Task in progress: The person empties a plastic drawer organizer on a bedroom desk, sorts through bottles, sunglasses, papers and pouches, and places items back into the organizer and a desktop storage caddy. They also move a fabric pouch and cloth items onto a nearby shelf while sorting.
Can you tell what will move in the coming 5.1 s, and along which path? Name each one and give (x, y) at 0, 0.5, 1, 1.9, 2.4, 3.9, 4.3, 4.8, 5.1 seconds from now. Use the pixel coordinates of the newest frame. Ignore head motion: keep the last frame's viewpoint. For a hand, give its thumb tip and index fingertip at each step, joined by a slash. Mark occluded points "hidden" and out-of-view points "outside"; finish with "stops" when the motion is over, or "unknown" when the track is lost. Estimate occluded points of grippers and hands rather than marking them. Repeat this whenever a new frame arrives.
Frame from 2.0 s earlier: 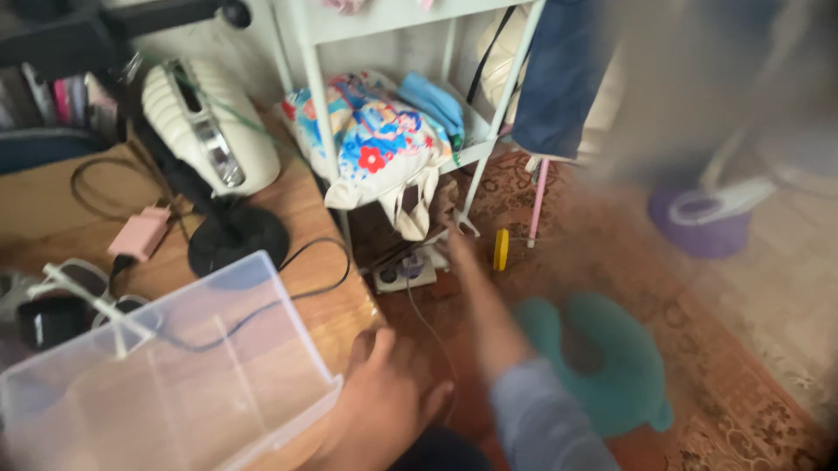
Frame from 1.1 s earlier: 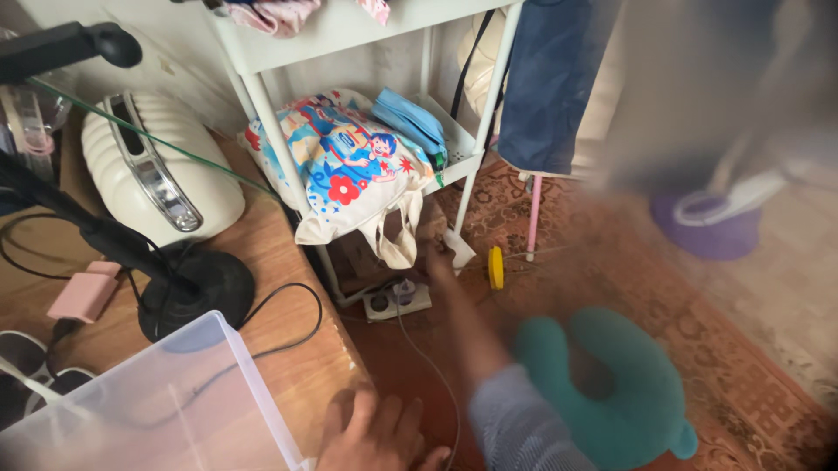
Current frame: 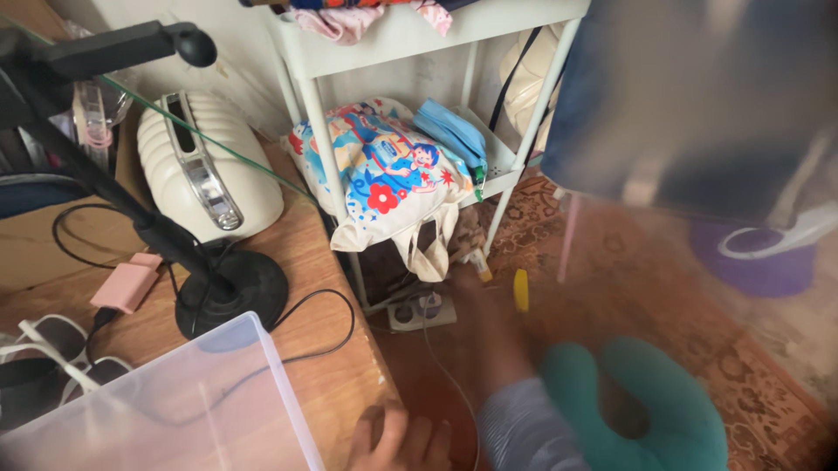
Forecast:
teal neck pillow: (661, 412) (661, 412) (663, 438) (500, 128) (468, 114) (429, 137) stops
flat white tube: (477, 263) (461, 271) (454, 279) (454, 279) (454, 279) (454, 279) hidden hidden hidden
left hand: (445, 450)/(438, 418) (468, 462)/(432, 418) (472, 460)/(440, 413) (482, 434)/(466, 387) (483, 426)/(460, 401) outside outside outside outside
right hand: (424, 275)/(431, 256) (463, 256)/(491, 246) (548, 371)/(567, 349) (456, 162)/(428, 117) (400, 160)/(378, 126) outside outside outside outside

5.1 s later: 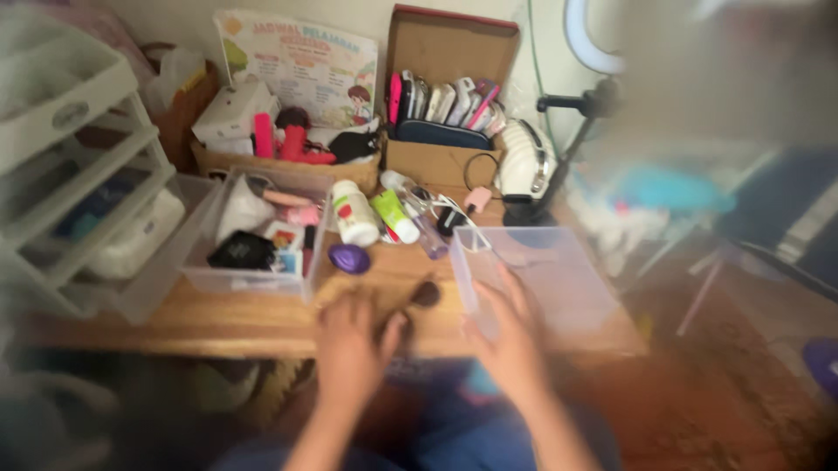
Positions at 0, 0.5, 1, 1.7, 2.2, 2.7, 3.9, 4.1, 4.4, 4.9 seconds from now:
clear drawer of cosmetics and photos: (259, 238) (259, 238) (259, 238) (267, 289) (285, 282) (287, 282) (272, 281) (277, 280) (275, 281) (246, 288)
black square compact: (242, 251) (242, 251) (242, 251) (242, 251) (255, 298) (255, 288) (222, 286) (245, 259) (245, 301) (223, 305)
small pink case: (301, 215) (301, 215) (301, 215) (293, 254) (287, 245) (278, 229) stops
left hand: (399, 318)/(370, 280) (385, 306)/(379, 291) (324, 285)/(309, 263) (222, 286)/(206, 276) (240, 300)/(245, 279) (245, 300)/(246, 286) (199, 289)/(204, 271) (198, 284)/(203, 267) (231, 284)/(223, 273) (203, 296)/(191, 291)
right hand: (470, 322)/(487, 283) (478, 312)/(486, 280) (360, 272)/(356, 235) (309, 275)/(301, 252) (294, 316)/(274, 276) (263, 324)/(251, 289) (245, 310)/(237, 289) (255, 257)/(259, 246) (266, 292)/(254, 272) (351, 284)/(350, 263)

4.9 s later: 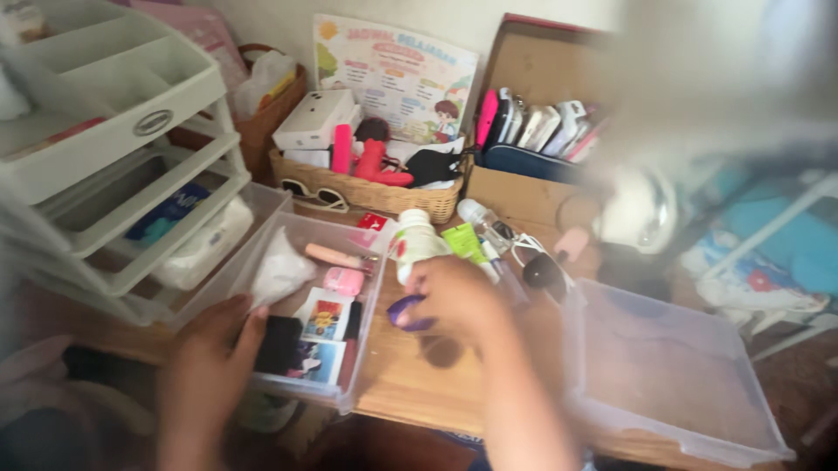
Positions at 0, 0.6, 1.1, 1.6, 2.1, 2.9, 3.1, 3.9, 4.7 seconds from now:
clear drawer of cosmetics and photos: (301, 307) (301, 305) (303, 309) (304, 309) (305, 304) (306, 305) (294, 312) (294, 331) (299, 327)
round purple object: (410, 313) (445, 258) (423, 269) (439, 237) (548, 230) stops
white supplement bottle: (418, 243) (418, 243) (418, 243) (418, 243) (418, 243) (446, 219) (427, 228) (314, 209) (314, 209)
left hand: (257, 314)/(247, 304) (259, 314)/(245, 301) (267, 310)/(254, 295) (268, 310)/(254, 295) (270, 309)/(254, 293) (273, 307)/(251, 290) (252, 323)/(234, 300) (266, 318)/(239, 298) (224, 307)/(211, 304)
right hand: (409, 319)/(411, 294) (453, 237)/(433, 240) (435, 284)/(426, 254) (446, 234)/(440, 217) (426, 233)/(443, 204) (435, 227)/(484, 182) (420, 230)/(459, 188) (384, 197)/(394, 177) (365, 213)/(363, 201)

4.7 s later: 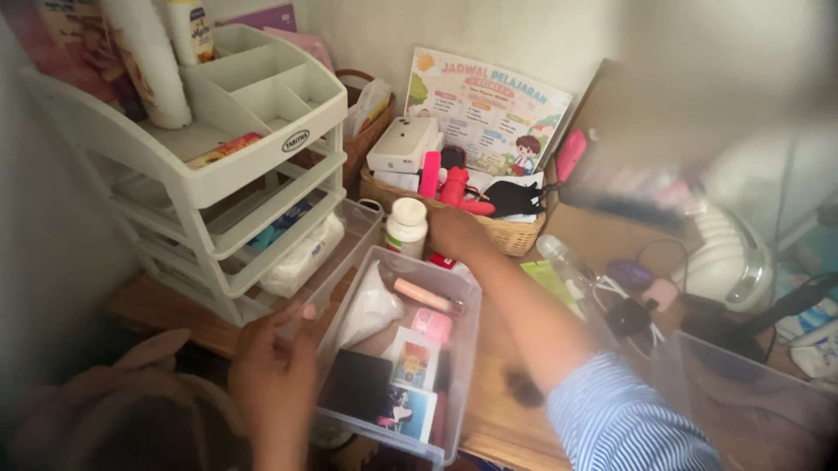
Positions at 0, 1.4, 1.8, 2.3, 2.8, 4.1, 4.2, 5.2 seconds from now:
clear plastic drawer: (753, 412) (753, 412) (753, 412) (753, 412) (720, 440) (649, 438) (651, 439) (660, 436)
cream-framed sunglasses: hidden (697, 380) (637, 393) stops
brown round sunglasses: (526, 387) (526, 386) (614, 391) (819, 445) (669, 452) (630, 438) stops
white-framed sunglasses: (618, 307) (618, 307) (618, 307) (618, 307) (618, 307) (681, 280) (705, 299) outside
left hand: (309, 315)/(295, 310) (510, 383)/(514, 356) (567, 397)/(582, 382) (741, 441)/(750, 425) outside/(616, 438) outside/(550, 440) outside/(551, 439) (546, 425)/(528, 368)
right hand: (429, 235)/(428, 223) (726, 413)/(722, 403) (696, 450)/(682, 398) (750, 465)/(794, 393) (665, 450)/(637, 408) (679, 280)/(671, 263) (685, 295)/(674, 276) (492, 195)/(487, 194)

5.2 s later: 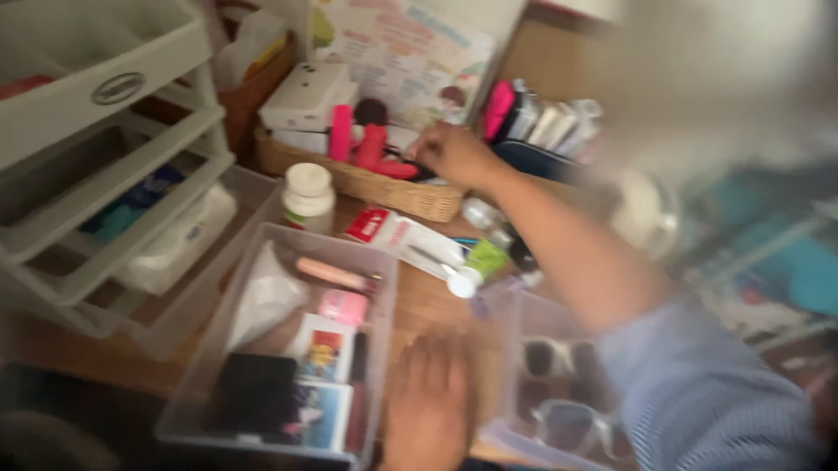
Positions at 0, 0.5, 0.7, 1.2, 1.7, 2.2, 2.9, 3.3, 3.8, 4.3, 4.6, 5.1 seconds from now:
clear plastic drawer: (563, 386) (563, 386) (563, 386) (563, 386) (563, 386) (563, 386) (563, 386) (563, 408) (566, 365) (296, 203) (193, 232) (255, 219)
white supplement bottle: (308, 199) (308, 199) (308, 199) (308, 199) (308, 199) (308, 199) (308, 199) (308, 199) (308, 199) (308, 199) (308, 199) (327, 195)
red-framed sunglasses: hidden hidden hidden (530, 156) (674, 385) (651, 409) (706, 419) stops
left hand: (479, 389)/(460, 336) (456, 371)/(438, 328) (462, 383)/(444, 340) (454, 389)/(437, 346) (426, 370)/(411, 331) (431, 369)/(413, 329) (437, 388)/(427, 349) outside/(476, 443) (514, 465)/(487, 458) (321, 339)/(294, 350) (232, 351)/(199, 365) (277, 332)/(251, 342)
right hand: (418, 155)/(413, 154) (398, 70)/(373, 101) (404, 79)/(387, 108) (573, 148)/(571, 127) (632, 323)/(616, 321) (599, 364)/(589, 341) (553, 470)/(551, 454) outside/(632, 427) (669, 432)/(683, 407) (462, 164)/(435, 153) (360, 164)/(343, 143) (361, 186)/(363, 157)

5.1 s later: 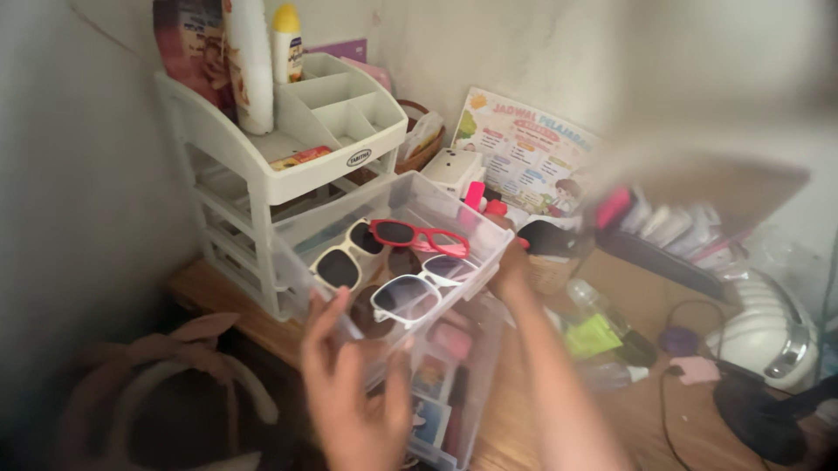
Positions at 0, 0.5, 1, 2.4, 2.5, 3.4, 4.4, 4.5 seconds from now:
clear plastic drawer: (390, 259) (405, 267) (389, 256) (373, 252) (373, 252) (368, 257) (331, 223) (323, 219)
white supplement bottle: (458, 249) (472, 249) (485, 249) (479, 256) (491, 255) (507, 261) stops
left hand: (401, 349)/(385, 350) (421, 335)/(403, 338) (408, 326)/(389, 332) (380, 318)/(359, 323) (380, 318)/(357, 320) (363, 339)/(251, 259) (350, 299)/(287, 262) (345, 297)/(290, 262)
right hand: (470, 250)/(475, 226) (524, 236)/(509, 223) (475, 245)/(493, 220) (480, 248)/(493, 229) (487, 247)/(501, 231) (423, 275)/(442, 256) (377, 232)/(405, 192) (370, 227)/(399, 193)

